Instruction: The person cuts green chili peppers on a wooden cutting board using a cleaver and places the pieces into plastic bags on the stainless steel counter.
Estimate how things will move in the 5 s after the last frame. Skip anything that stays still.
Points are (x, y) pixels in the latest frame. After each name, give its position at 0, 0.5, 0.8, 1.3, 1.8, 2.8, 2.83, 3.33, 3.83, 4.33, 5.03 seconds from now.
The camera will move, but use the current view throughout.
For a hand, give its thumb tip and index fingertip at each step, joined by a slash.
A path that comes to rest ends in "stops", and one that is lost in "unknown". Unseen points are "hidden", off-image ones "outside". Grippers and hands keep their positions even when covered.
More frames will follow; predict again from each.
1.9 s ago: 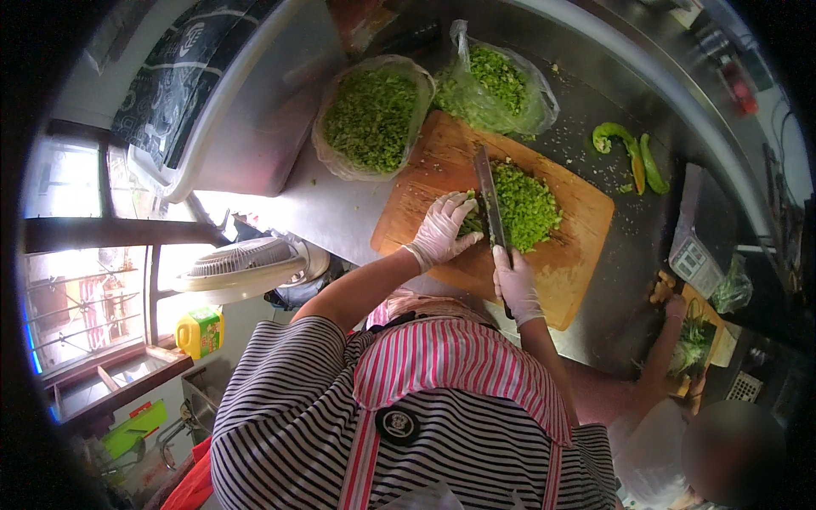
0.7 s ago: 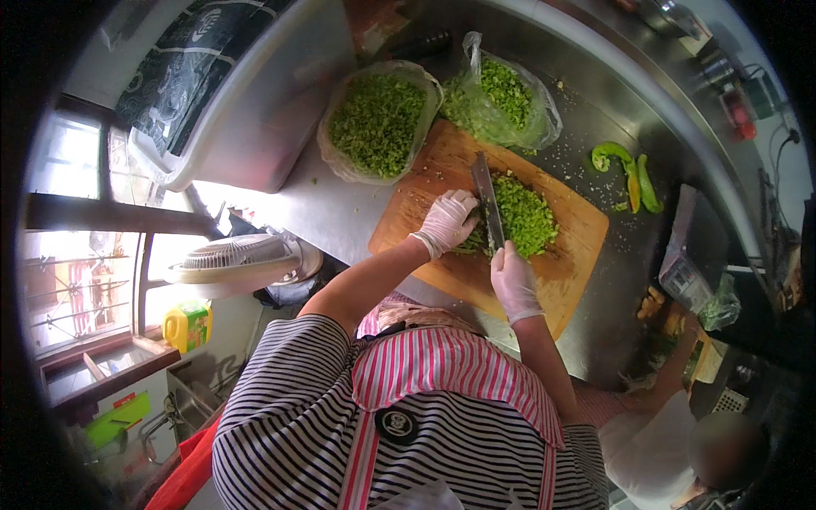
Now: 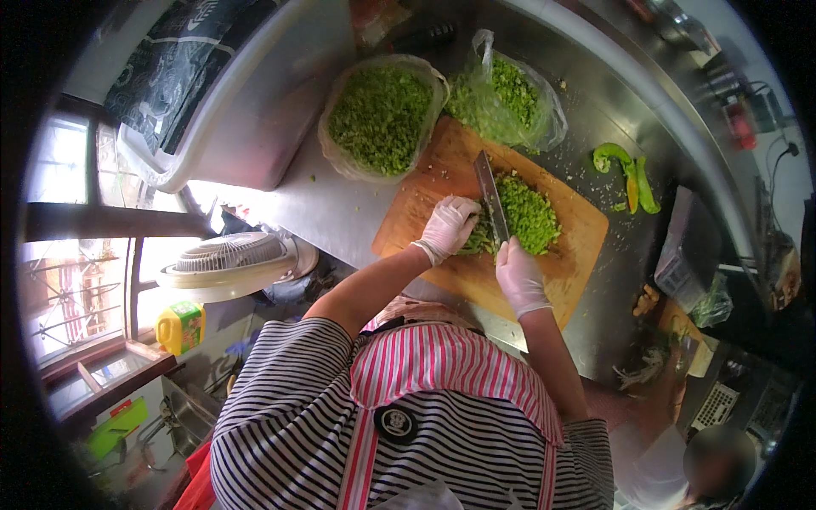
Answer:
steel cleaver with black handle: (492, 203) (490, 202) (488, 198) (486, 202) (481, 208) (488, 207) (489, 202) (489, 202) (485, 204) (482, 209) (470, 208)
left hand: (472, 218)/(475, 209) (470, 218)/(473, 211) (475, 221)/(475, 206) (463, 247)/(472, 213) (458, 239)/(462, 221) (468, 234)/(472, 225) (468, 233)/(472, 225) (465, 229)/(469, 223) (464, 235)/(466, 225) (453, 246)/(456, 240) (440, 243)/(442, 235)
right hand: (502, 244)/(508, 246) (496, 243)/(502, 251) (496, 240)/(500, 247) (499, 243)/(505, 248) (486, 252)/(491, 258) (496, 249)/(501, 256) (498, 246)/(501, 254) (498, 243)/(500, 253) (490, 246)/(490, 258) (483, 246)/(490, 251) (475, 244)/(479, 249)

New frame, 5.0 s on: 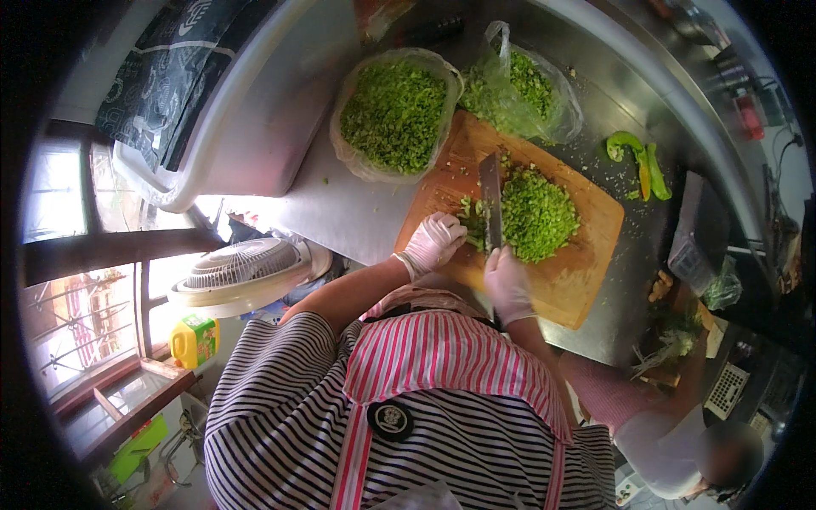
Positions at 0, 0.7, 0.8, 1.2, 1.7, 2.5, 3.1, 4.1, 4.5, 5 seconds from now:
steel cleaver with black handle: (492, 204) (490, 199) (487, 202) (481, 200) (508, 206) (531, 219) (485, 259) (493, 243) (487, 239) (488, 226)
left hand: (463, 240)/(464, 233) (463, 237)/(467, 231) (463, 237)/(469, 231) (465, 236)/(465, 229) (474, 229)/(487, 211) (483, 223)/(492, 198) (447, 243)/(454, 230) (439, 252)/(438, 245) (437, 249)/(436, 244) (437, 241)/(435, 237)
right hand: (500, 241)/(502, 245) (494, 241)/(495, 252) (485, 247)/(490, 254) (480, 244)/(485, 252) (512, 249)/(518, 256) (539, 268)/(544, 272) (504, 279)/(518, 278) (525, 234)/(543, 251) (520, 226)/(541, 240) (519, 206)/(540, 221)

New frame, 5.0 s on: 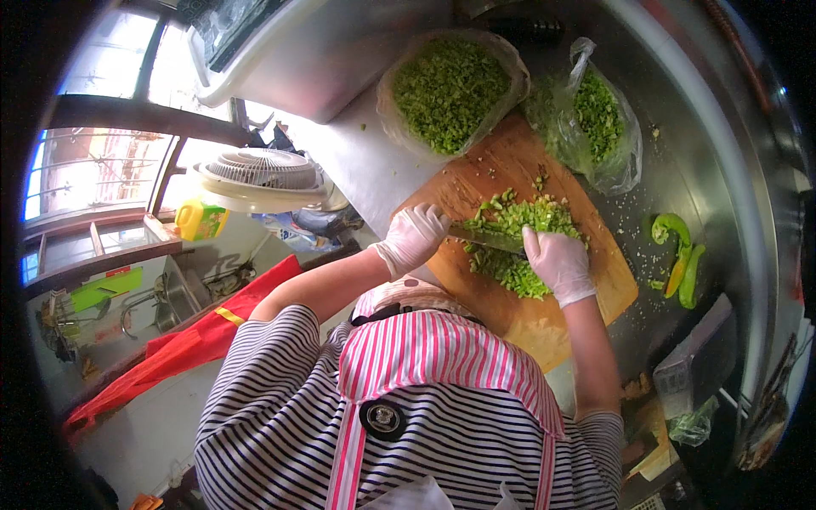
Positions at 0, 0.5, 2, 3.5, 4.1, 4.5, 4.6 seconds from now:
steel cleaver with black handle: (487, 237) (492, 229) (496, 209) (489, 216) (520, 226) (513, 237) (511, 236)
left hand: (434, 228)/(434, 223) (438, 223)/(438, 218) (445, 215)/(444, 209) (446, 197)/(445, 191) (520, 181)/(522, 178) (509, 203)/(518, 194) (508, 200)/(516, 190)
right hand: (526, 232)/(542, 258) (531, 209)/(547, 233) (530, 180)/(546, 201) (525, 232)/(546, 251) (521, 264)/(520, 273) (511, 277)/(508, 285) (513, 274)/(510, 283)

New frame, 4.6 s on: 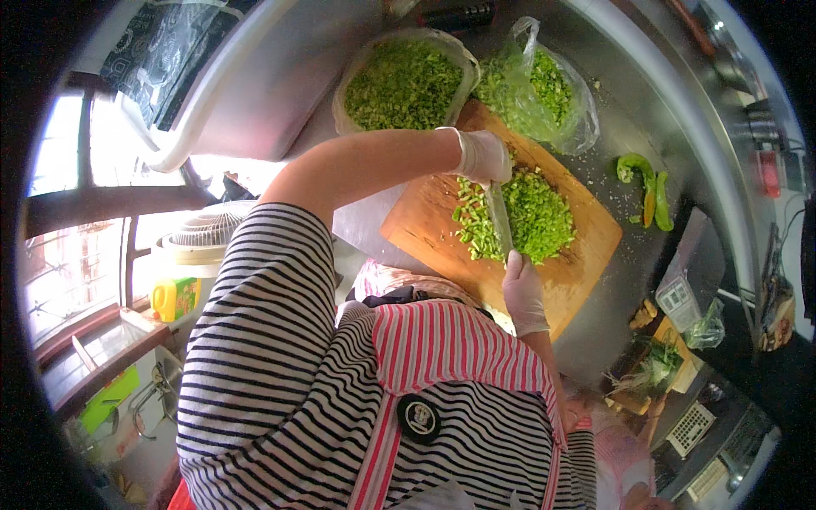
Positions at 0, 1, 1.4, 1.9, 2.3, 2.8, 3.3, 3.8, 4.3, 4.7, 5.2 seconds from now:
steel cleaver with black handle: (498, 217) (477, 235) (479, 235) (495, 218) (577, 242) (547, 223) (572, 239) (573, 278) (555, 280) (558, 291) (522, 275)
pile of chopped green chili: (519, 215) (519, 215) (519, 215) (519, 215) (544, 230) (526, 233) (525, 226) (529, 230) (515, 223) (524, 223) (528, 216)
left hand: (484, 185)/(490, 173) (461, 206)/(466, 193) (461, 204)/(463, 191) (465, 206)/(463, 160) (509, 225)/(515, 187) (524, 205)/(535, 171) (546, 330)/(588, 296) (558, 239)/(573, 202) (547, 203)/(563, 206) (487, 271)/(493, 219) (532, 253)/(537, 222)
right hand: (513, 252)/(510, 260) (492, 275)/(488, 284) (495, 275)/(500, 279) (513, 271)/(515, 282) (577, 298)/(566, 299) (554, 279)/(561, 277) (568, 304)/(545, 303) (569, 329)/(538, 346) (555, 328)/(529, 351) (537, 330)/(529, 332) (500, 309)/(501, 316)

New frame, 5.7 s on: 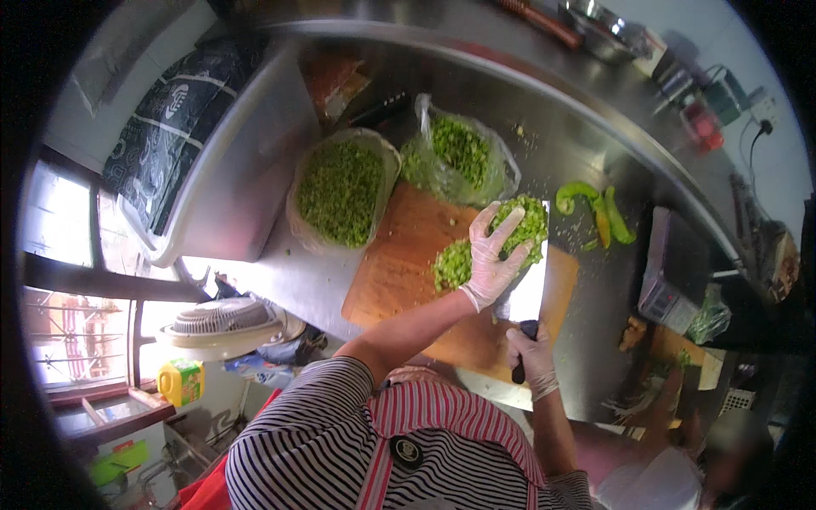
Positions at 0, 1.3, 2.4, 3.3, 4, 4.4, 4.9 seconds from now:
steel cleaver with black handle: (529, 280) (504, 186) (491, 300) (502, 175) (547, 298) (519, 270) (494, 281)
pile of chopped green chili: (513, 232) (472, 256) (472, 278) (473, 148) (456, 154) stops
left hand: (526, 247)/(518, 213) (457, 163)/(454, 147) (470, 292)/(482, 257) (495, 155)/(472, 126) (444, 247)/(452, 216) (479, 237)/(482, 208) (460, 297)/(465, 252)
right hand: (510, 331)/(516, 328) (522, 242)/(522, 234) (486, 350)/(491, 332) (494, 227)/(500, 223) (535, 344)/(539, 344) (515, 322)/(517, 316) (507, 334)/(506, 326)

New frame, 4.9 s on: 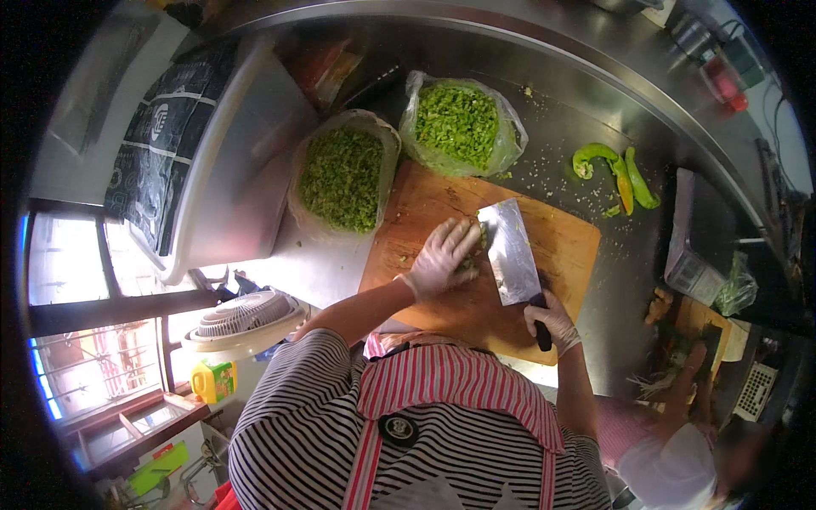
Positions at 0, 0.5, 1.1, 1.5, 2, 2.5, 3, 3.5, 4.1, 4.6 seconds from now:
steel cleaver with black handle: (510, 254) (505, 244) (546, 250) (534, 274) (538, 268) (541, 235) (536, 244) (578, 316) (536, 224) (545, 295)
black knife sharpener: (374, 85) (374, 85) (374, 85) (367, 83) (435, 200) (510, 267) (510, 275) stops
left hand: (475, 273)/(476, 227) (502, 198)/(495, 168) (358, 80)/(349, 57) (353, 99)/(341, 85) (409, 233)/(401, 211) (494, 286)/(489, 266) (500, 288)/(492, 274) (495, 284)/(489, 272) (501, 287)/(489, 275) (501, 288)/(490, 274)
right hand: (526, 310)/(526, 301) (496, 300)/(502, 302) (536, 312)/(541, 308) (521, 322)/(531, 318) (525, 313)/(530, 314) (546, 294)/(553, 291) (541, 296)/(546, 300) (566, 377)/(564, 385) (542, 278)/(547, 284) (549, 344)/(553, 346)

